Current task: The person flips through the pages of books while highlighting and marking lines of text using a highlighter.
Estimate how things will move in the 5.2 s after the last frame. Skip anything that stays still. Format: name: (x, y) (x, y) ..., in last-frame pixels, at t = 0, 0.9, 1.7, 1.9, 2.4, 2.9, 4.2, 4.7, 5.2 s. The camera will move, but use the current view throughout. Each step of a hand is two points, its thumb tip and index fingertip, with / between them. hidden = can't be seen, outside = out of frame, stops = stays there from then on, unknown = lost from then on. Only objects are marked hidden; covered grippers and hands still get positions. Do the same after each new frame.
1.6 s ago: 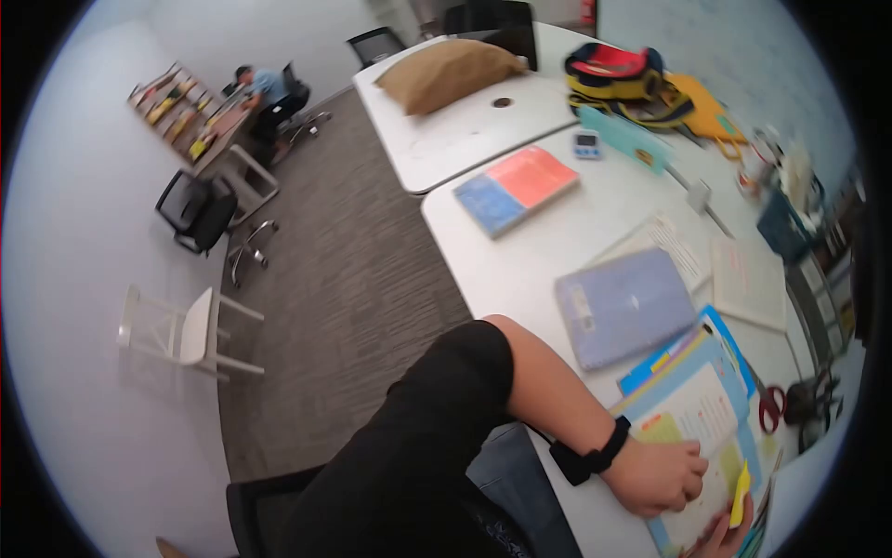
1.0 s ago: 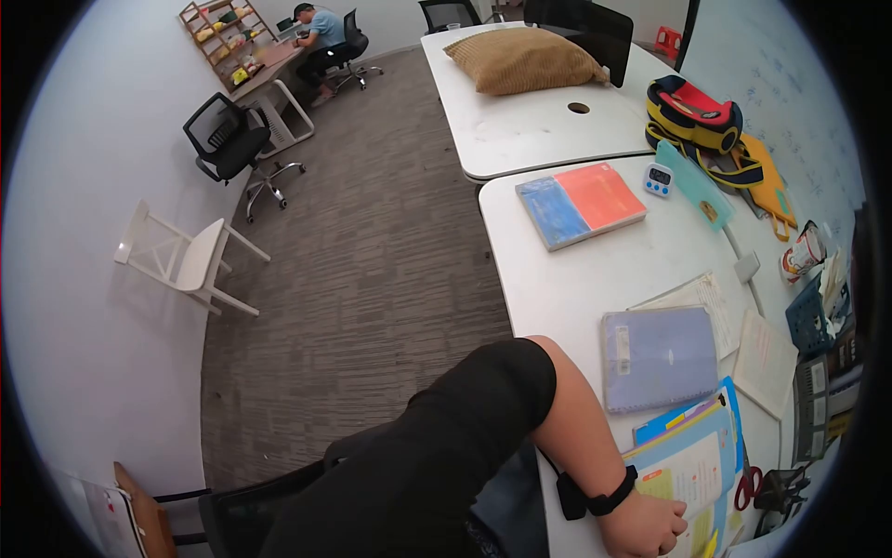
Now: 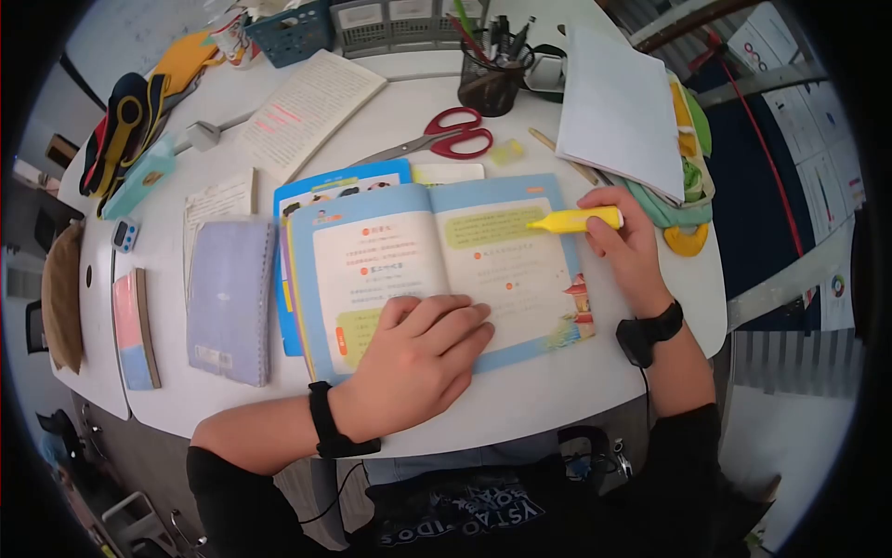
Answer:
yellow highlighter: (578, 220) (578, 246) (588, 255) (624, 184) (574, 239) (582, 246) (590, 233) stops
right hand: (592, 224)/(585, 203) (581, 248)/(581, 233) (588, 250)/(588, 237) (626, 199)/(630, 178) (579, 255)/(588, 220) (584, 261)/(588, 229) (581, 240)/(583, 224) (592, 230)/(596, 220) (590, 237)/(594, 229)

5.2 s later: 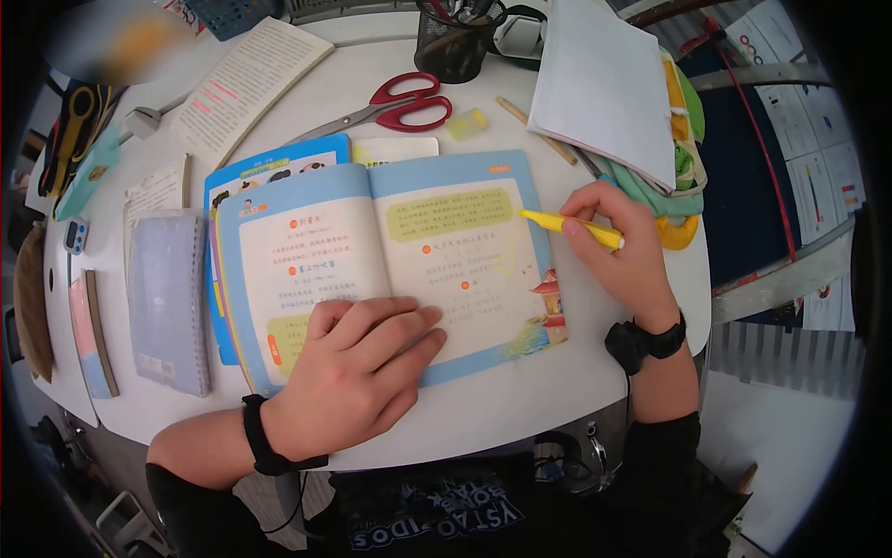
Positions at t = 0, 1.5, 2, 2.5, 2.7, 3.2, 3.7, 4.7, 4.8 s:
yellow highlighter: (573, 227) (591, 270) (564, 298) (575, 281) (578, 270) (570, 290) (586, 264) (581, 282) (590, 316)
right hand: (567, 228)/(573, 219) (586, 262)/(595, 253) (562, 303)/(564, 289) (570, 276)/(576, 267) (576, 267)/(584, 260) (574, 294)/(578, 284) (583, 268)/(591, 263) (581, 282)/(588, 274) (585, 304)/(591, 295)

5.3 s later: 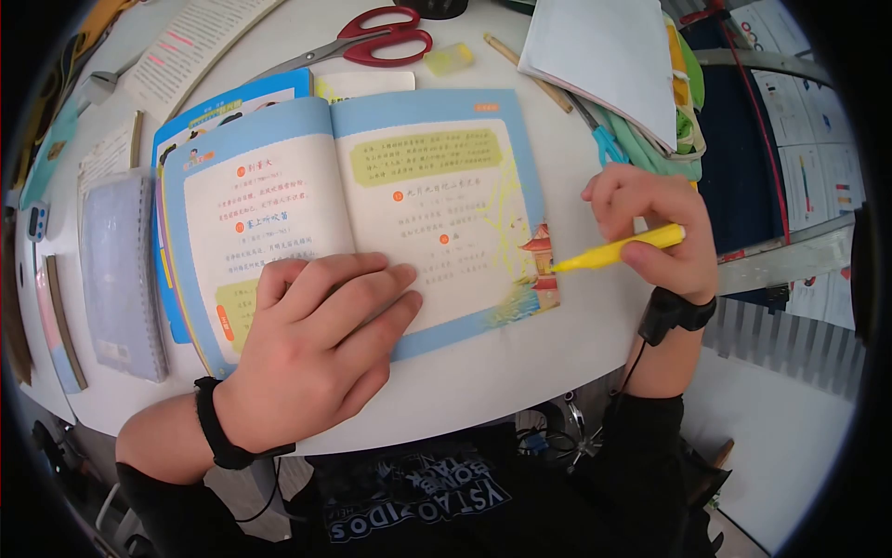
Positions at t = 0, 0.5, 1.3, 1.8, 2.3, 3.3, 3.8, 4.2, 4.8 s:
yellow highlighter: (619, 250) (519, 300) (540, 343) (576, 255) (569, 309) (579, 151) (570, 162) (580, 155) (622, 152)
open poetry book with light blue page borders: (352, 229) (353, 231) (351, 230) (351, 231) (352, 232) (366, 255) (373, 259) (374, 260) (370, 272)
right hand: (611, 260)/(617, 241) (518, 324)/(512, 291) (541, 356)/(534, 335) (563, 278)/(569, 239) (564, 325)/(561, 301) (567, 167)/(556, 123) (558, 178)/(541, 124) (562, 174)/(543, 132) (592, 171)/(575, 172)

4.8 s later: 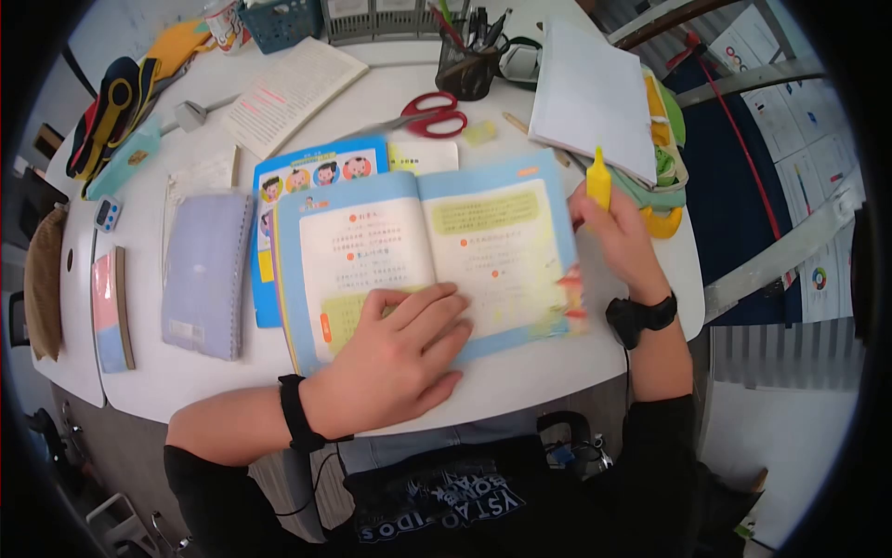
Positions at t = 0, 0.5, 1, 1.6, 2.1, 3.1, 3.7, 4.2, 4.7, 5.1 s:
yellow highlighter: (598, 186) (557, 224) (533, 206) (528, 240) (503, 279) (495, 258) stops
left hand: (442, 371)/(468, 329) (469, 436)/(487, 392) (433, 366)/(458, 326) (434, 370)/(462, 326) (432, 362)/(458, 326) (431, 355)/(450, 326) stops
right hand: (578, 201)/(569, 205) (549, 240)/(537, 264) (540, 220)/(535, 192) (528, 259)/(509, 230) (504, 303)/(486, 270) (501, 278)/(482, 243) (504, 279)/(480, 253) (506, 277)/(482, 251) stops

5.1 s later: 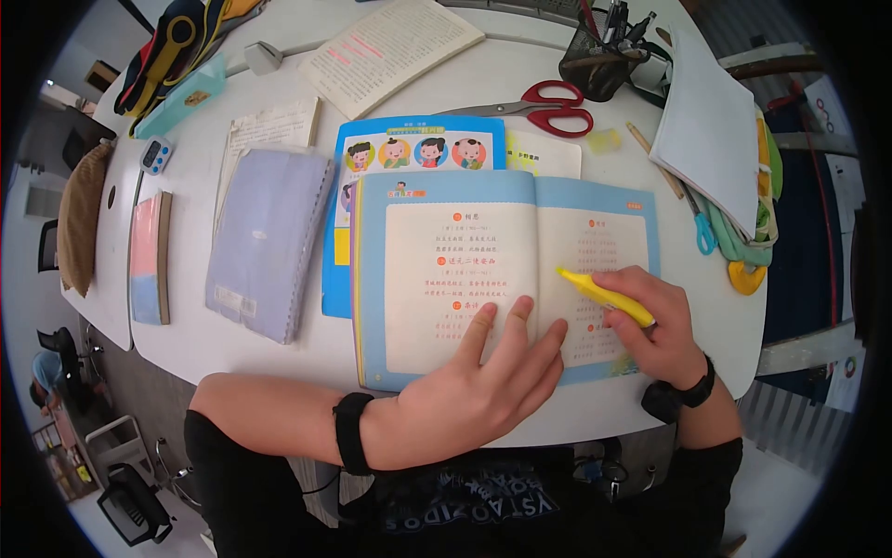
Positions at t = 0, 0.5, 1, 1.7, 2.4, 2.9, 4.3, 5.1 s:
left hand: (522, 382)/(544, 355) (526, 379)/(529, 363) (526, 381)/(525, 367) (525, 379)/(525, 368) (525, 380)/(526, 368) (524, 383)/(525, 371) (526, 376)/(543, 347) (526, 377)/(539, 348)

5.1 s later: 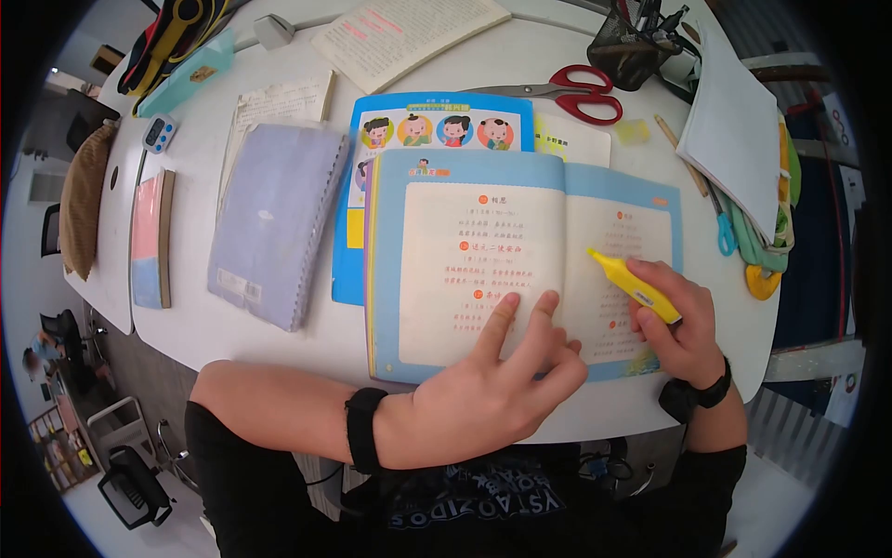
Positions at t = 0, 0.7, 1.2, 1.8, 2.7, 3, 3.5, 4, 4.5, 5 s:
yellow highlighter: (636, 286) (636, 292) (632, 301) (631, 324) (639, 299) (639, 306) (646, 302) (641, 317) (646, 309) (651, 289)
right hand: (644, 314)/(631, 266) (644, 318)/(632, 269) (642, 324)/(627, 277) (643, 338)/(622, 299) (647, 318)/(634, 276) (650, 319)/(635, 278) (656, 321)/(639, 282) (655, 322)/(636, 285) (655, 315)/(636, 278) (663, 303)/(645, 272)

